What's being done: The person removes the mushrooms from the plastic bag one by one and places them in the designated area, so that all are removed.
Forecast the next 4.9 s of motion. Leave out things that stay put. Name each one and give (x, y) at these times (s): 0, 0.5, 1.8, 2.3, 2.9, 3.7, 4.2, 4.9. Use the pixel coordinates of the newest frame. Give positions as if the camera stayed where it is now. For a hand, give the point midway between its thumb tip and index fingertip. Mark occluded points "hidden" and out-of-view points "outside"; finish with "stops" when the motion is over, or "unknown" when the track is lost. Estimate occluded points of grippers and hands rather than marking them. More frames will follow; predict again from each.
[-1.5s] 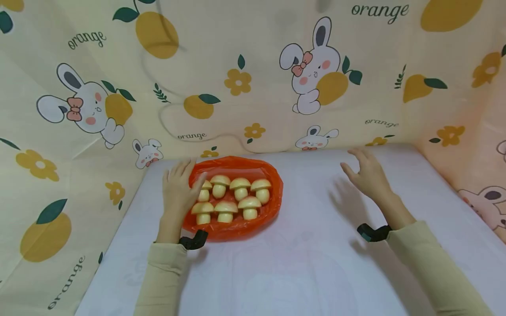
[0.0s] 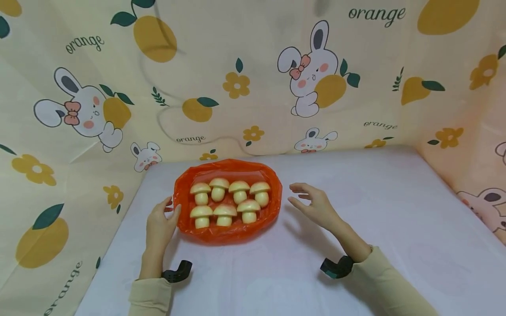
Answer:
cream toy mushroom: (249, 211) (249, 211) (248, 211) (247, 210) (255, 198) (278, 184) (294, 179) (301, 182)
right hand: (294, 193) (274, 197) (251, 205) (252, 204) (261, 192) (286, 177) (302, 172) (308, 175)

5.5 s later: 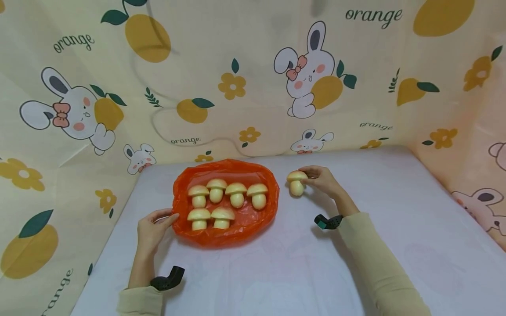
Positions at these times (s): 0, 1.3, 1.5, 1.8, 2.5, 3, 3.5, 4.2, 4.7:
right hand: (305, 175) (303, 176) (304, 176) (307, 174) (306, 170) (288, 184) (272, 196) (247, 208) (233, 210)

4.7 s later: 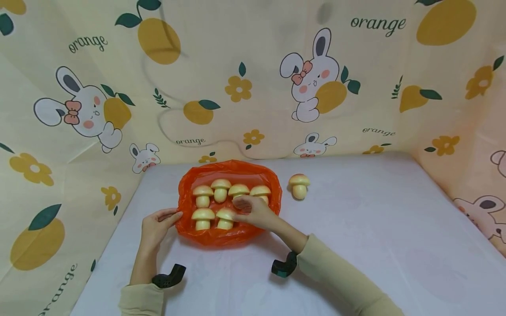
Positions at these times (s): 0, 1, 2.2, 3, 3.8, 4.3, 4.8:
cream toy mushroom: (226, 219) (226, 218) (230, 211) (240, 206) (257, 204) (271, 204) (285, 202)
right hand: (236, 210) (234, 215) (237, 204) (249, 197) (264, 197) (280, 196) (294, 194)

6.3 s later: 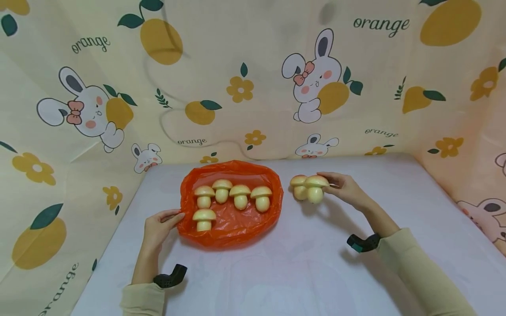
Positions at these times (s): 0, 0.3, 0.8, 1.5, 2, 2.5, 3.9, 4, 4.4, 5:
right hand: (323, 180) (327, 180) (329, 180) (331, 180) (328, 179) (329, 178) (324, 170) (322, 172) (311, 178) (297, 188)

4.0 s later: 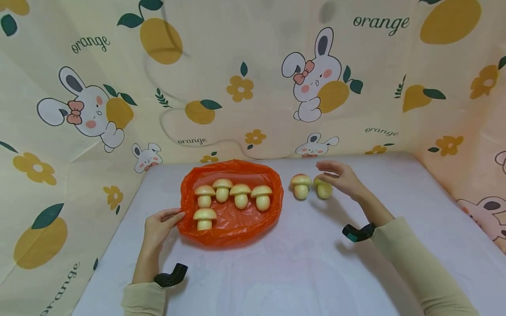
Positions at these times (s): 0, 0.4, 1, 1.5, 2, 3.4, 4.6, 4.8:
right hand: (322, 170) (311, 177) (297, 187) (282, 197) (263, 209) (218, 213) (212, 212) (211, 213)

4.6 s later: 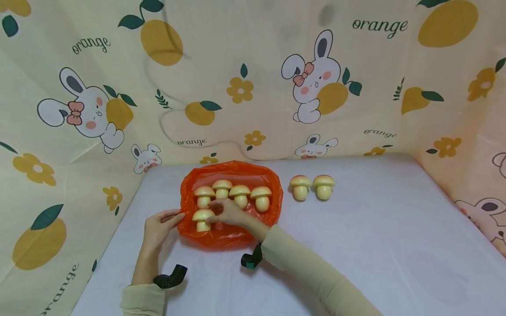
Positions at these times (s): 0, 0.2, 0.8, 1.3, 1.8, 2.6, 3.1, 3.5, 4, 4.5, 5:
cream toy mushroom: (203, 219) (204, 220) (205, 219) (204, 218) (208, 215) (216, 213) (224, 214) (231, 215) (238, 212) (247, 212) (258, 209)
right hand: (212, 212) (210, 214) (210, 214) (211, 211) (214, 208) (223, 205) (231, 205) (237, 206) (244, 204) (253, 205) (264, 200)

